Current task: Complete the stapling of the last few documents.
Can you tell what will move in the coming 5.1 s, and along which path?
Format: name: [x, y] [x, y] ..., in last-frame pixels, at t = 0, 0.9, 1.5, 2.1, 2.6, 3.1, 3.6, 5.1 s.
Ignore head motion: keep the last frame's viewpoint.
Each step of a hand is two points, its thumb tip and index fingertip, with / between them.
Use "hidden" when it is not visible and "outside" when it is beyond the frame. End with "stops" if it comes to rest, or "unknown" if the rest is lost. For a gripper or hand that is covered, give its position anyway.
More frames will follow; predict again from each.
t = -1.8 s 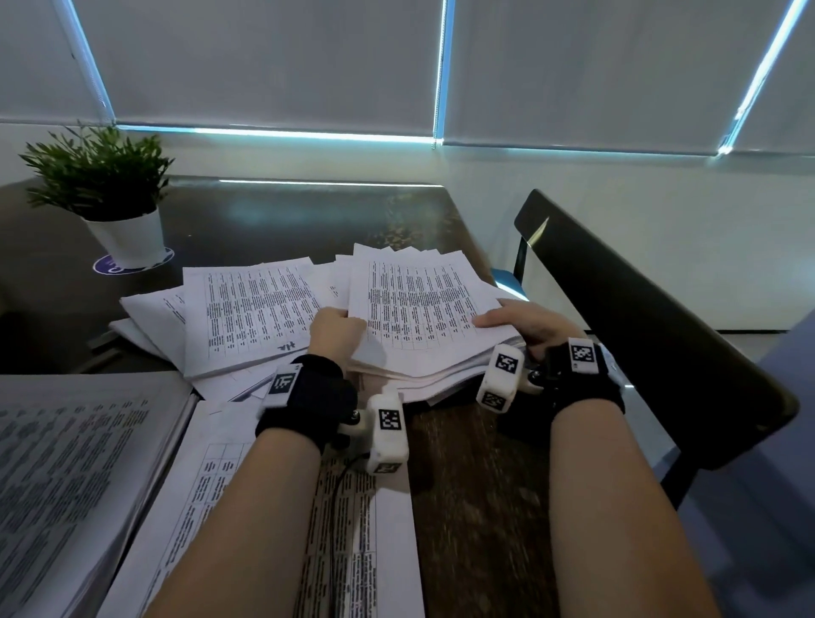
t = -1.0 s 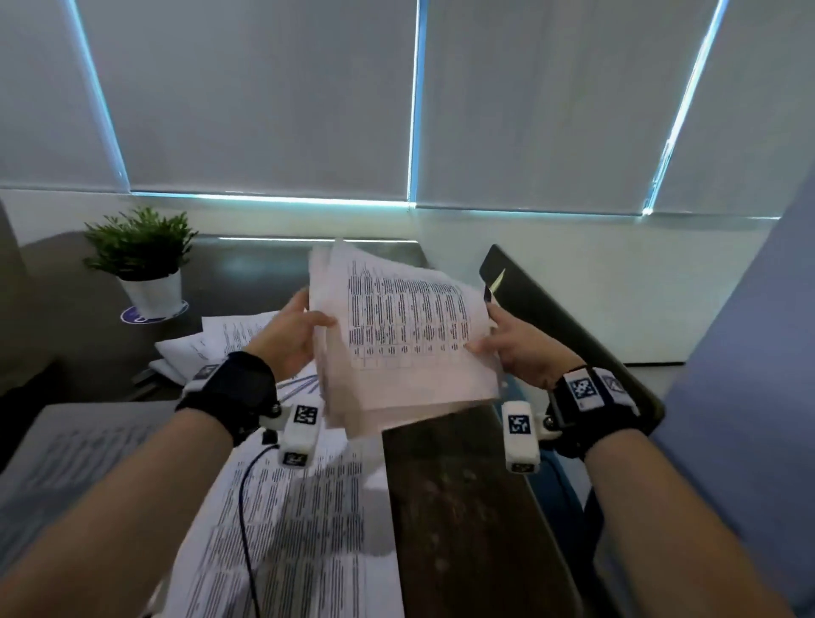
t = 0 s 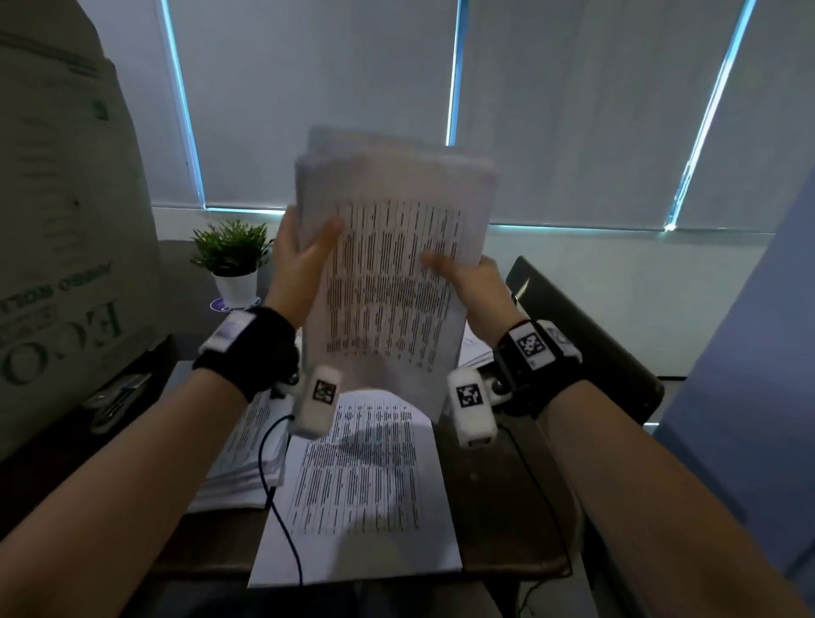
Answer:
stack of printed papers: [392, 274] [367, 428] [367, 465] [368, 464] [365, 304] [358, 314] [359, 368] [359, 368]
stack of printed papers: [359, 482] [359, 482] [359, 482] [360, 579] hidden hidden hidden hidden
stack of printed papers: [474, 347] [474, 347] [474, 347] [474, 347] [474, 347] [474, 347] [425, 328] [463, 258]
left hand: [343, 225]/[336, 218] [326, 387]/[325, 368] [321, 438]/[311, 434] [335, 430]/[315, 431] [304, 262]/[293, 250] [308, 340]/[307, 337] [366, 327]/[360, 319] [429, 254]/[421, 260]
right hand: [421, 266]/[426, 259] [406, 409]/[410, 408] [410, 427]/[421, 423] [406, 423]/[416, 412] [410, 281]/[414, 258] [389, 365]/[400, 359] [420, 314]/[435, 326] [491, 289]/[489, 276]

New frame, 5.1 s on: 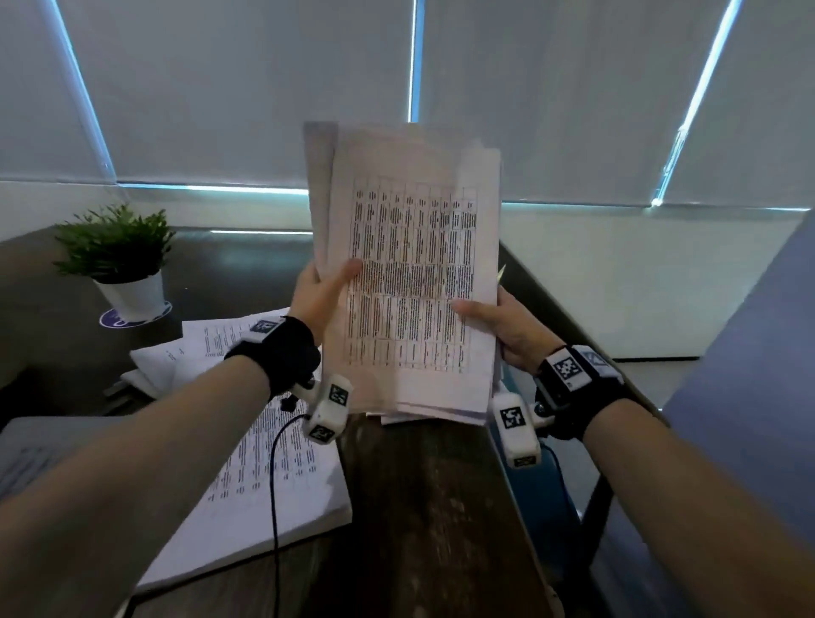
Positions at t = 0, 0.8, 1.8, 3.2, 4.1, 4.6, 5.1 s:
stack of printed papers: [407, 274] [466, 415] [427, 361] [469, 352] [247, 420] [249, 405] [286, 308]
left hand: [363, 264]/[356, 268] [388, 399]/[393, 383] [397, 355]/[368, 357] [403, 310]/[407, 306] [188, 434]/[182, 430] [196, 424]/[195, 422] [193, 286]/[191, 260]
right hand: [452, 312]/[451, 290] [475, 459]/[478, 428] [474, 348]/[499, 354] [491, 369]/[498, 357] [278, 419]/[318, 402] [284, 408]/[291, 386] [331, 324]/[349, 276]

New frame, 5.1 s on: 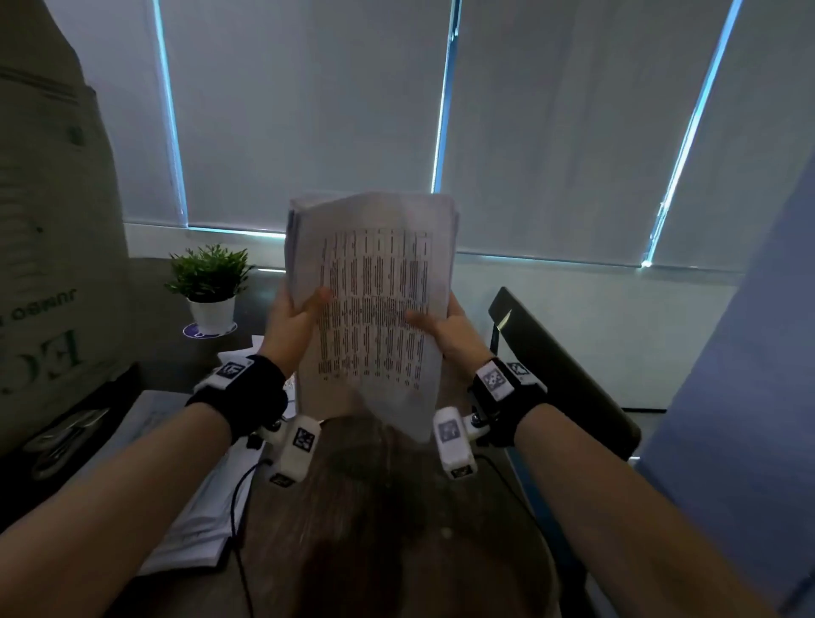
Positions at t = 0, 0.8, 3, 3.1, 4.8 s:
stack of printed papers: [372, 310] [376, 343] [398, 437] stops
stack of printed papers: [178, 478] [178, 478] [294, 360] [297, 373] [409, 431]
left hand: [327, 291]/[320, 277] [344, 317]/[339, 321] [264, 357]/[257, 357] [268, 364]/[264, 367] [379, 405]/[365, 412]
right hand: [402, 319]/[413, 292] [425, 390]/[429, 406] [317, 343]/[332, 343] [319, 351]/[335, 352] [420, 410]/[438, 413]

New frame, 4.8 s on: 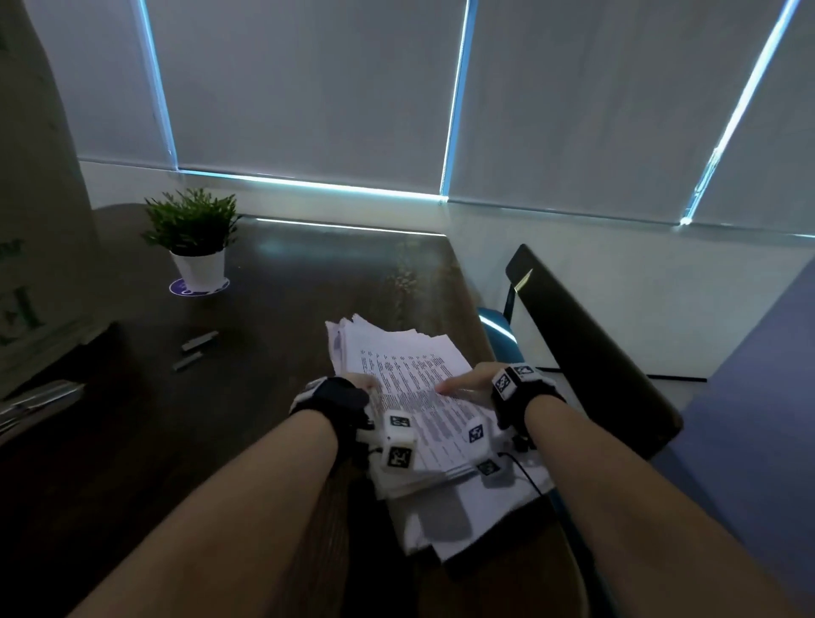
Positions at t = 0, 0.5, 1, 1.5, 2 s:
stack of printed papers: [418, 405] [407, 343] [363, 344] [308, 420] [346, 411]
metal stapler: [36, 408] [36, 408] [36, 408] [133, 381] [431, 392]
left hand: [385, 382]/[369, 387] [365, 292]/[358, 262] [341, 311]/[336, 301] [164, 376]/[147, 391] [319, 387]/[289, 393]
right hand: [432, 388]/[452, 390] [441, 311]/[448, 289] [401, 311]/[411, 291] [352, 374]/[398, 363] [421, 399]/[451, 398]

